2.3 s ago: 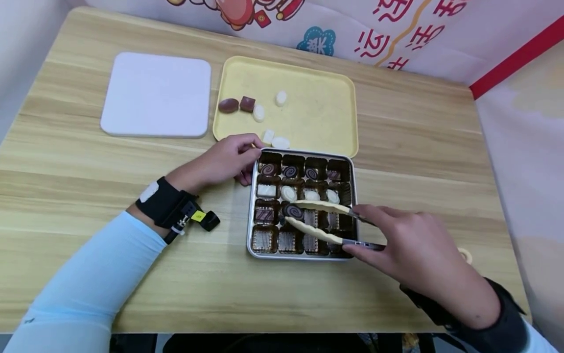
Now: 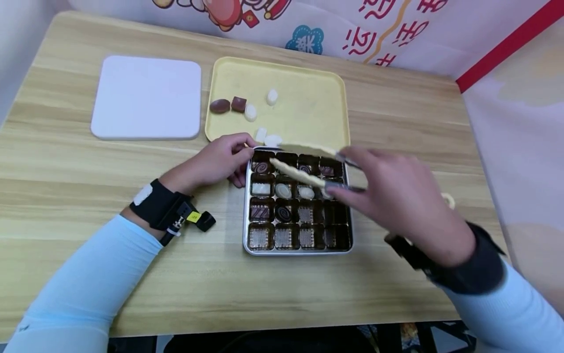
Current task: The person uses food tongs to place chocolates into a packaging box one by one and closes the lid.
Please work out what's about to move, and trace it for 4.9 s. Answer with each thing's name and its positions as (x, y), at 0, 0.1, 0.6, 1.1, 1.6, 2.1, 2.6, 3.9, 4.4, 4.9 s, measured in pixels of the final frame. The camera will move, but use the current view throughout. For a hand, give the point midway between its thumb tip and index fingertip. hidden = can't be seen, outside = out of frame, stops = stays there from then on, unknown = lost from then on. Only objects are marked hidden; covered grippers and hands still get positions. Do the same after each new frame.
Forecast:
cream food tongs: (328, 171) (319, 147) (272, 106) (265, 104) (303, 114) (334, 127) (335, 118) (357, 144) (361, 209) (352, 209)
square brown chocolate: (239, 104) (239, 104) (239, 104) (237, 102) (263, 109) (296, 125) (298, 124) (309, 139) (311, 208) (307, 214)
right hand: (328, 174) (321, 154) (278, 113) (269, 110) (306, 120) (339, 130) (343, 126) (362, 148) (364, 216) (352, 214)

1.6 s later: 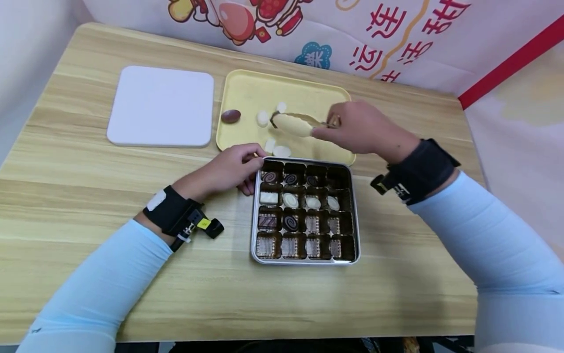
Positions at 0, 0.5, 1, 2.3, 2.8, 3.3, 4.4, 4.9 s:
cream food tongs: (313, 126) (342, 139) (344, 130) (365, 157) (368, 219) (360, 219) (269, 118) (271, 115)
square brown chocolate: (274, 120) (305, 136) (308, 135) (317, 150) (318, 216) (313, 222) stops
right hand: (315, 132) (346, 142) (350, 139) (369, 161) (371, 226) (360, 223) (273, 121) (276, 121)

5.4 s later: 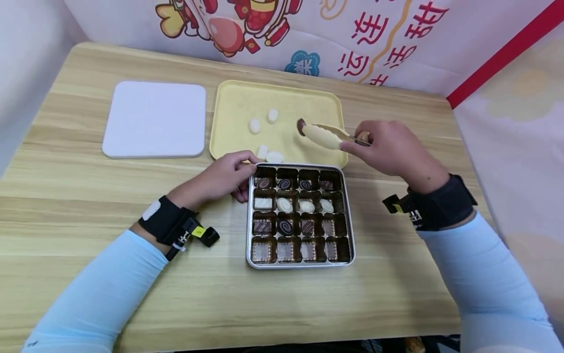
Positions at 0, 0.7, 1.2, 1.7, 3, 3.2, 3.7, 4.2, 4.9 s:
cream food tongs: (342, 138) (347, 152) (350, 155) (361, 151) (361, 153) (361, 153) (391, 193) (390, 236) (394, 239)
oval milk chocolate: (301, 126) (313, 140) (318, 143) (329, 138) (329, 143) (329, 140) (344, 170) (338, 214) (344, 217)
right hand: (341, 144) (351, 160) (358, 162) (367, 160) (361, 159) (363, 158) (394, 200) (389, 241) (393, 244)

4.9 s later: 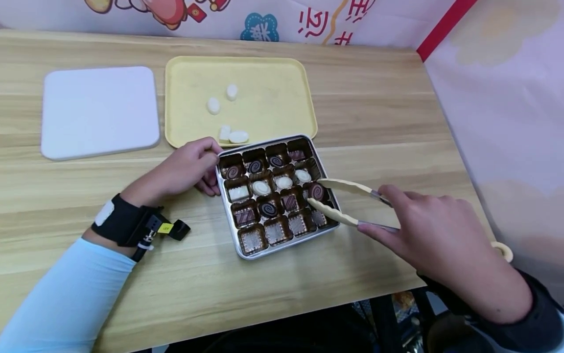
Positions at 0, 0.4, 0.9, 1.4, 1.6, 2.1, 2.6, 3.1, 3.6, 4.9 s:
cream food tongs: (366, 208) (364, 210) (363, 213) (365, 212) (365, 212) (368, 209) (337, 168) (279, 104) (256, 92) (266, 94)
square tin chocolate box: (278, 195) (277, 195) (278, 195) (278, 196) (278, 196) (278, 196) (278, 196) (274, 197) (264, 195) (253, 192)
right hand: (365, 213) (364, 216) (362, 219) (366, 216) (365, 216) (374, 213) (338, 171) (281, 109) (259, 99) (269, 102)

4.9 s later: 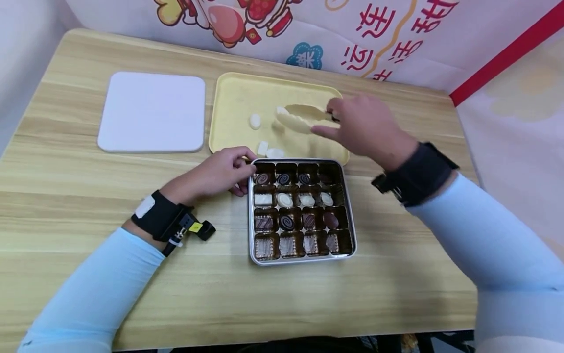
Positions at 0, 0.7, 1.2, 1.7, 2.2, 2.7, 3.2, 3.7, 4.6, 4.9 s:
cream food tongs: (316, 120) (325, 252) (315, 253) (307, 249) (314, 244) (316, 138) (283, 124) (288, 120) (347, 221) (346, 259)
oval white chocolate: (281, 113) (268, 243) (267, 241) (266, 242) (265, 247) stops
oval white chocolate: (255, 121) (255, 121) (255, 121) (255, 121) (255, 121) (255, 121) (255, 121) (260, 115) (293, 202) (291, 241)
right hand: (318, 127) (319, 251) (316, 257) (309, 254) (319, 249) (316, 144) (287, 133) (292, 129) (346, 223) (343, 258)

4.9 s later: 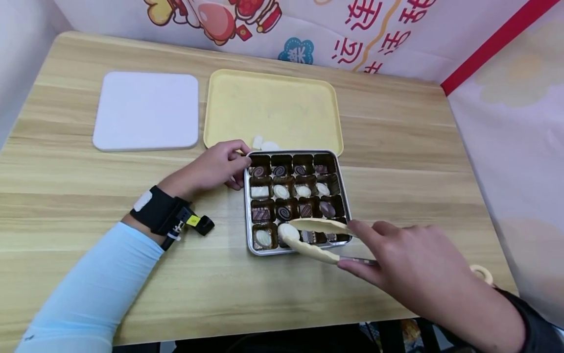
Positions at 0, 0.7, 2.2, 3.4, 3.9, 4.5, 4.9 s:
cream food tongs: (342, 244) (341, 242) (291, 141) (307, 123) (321, 122) (316, 128) (346, 163)
oval white chocolate: (270, 146) (270, 146) (266, 147) (278, 124) (285, 127) (289, 127) (300, 150)
right hand: (339, 243) (339, 243) (298, 140) (312, 132) (324, 128) (324, 137) (350, 168)

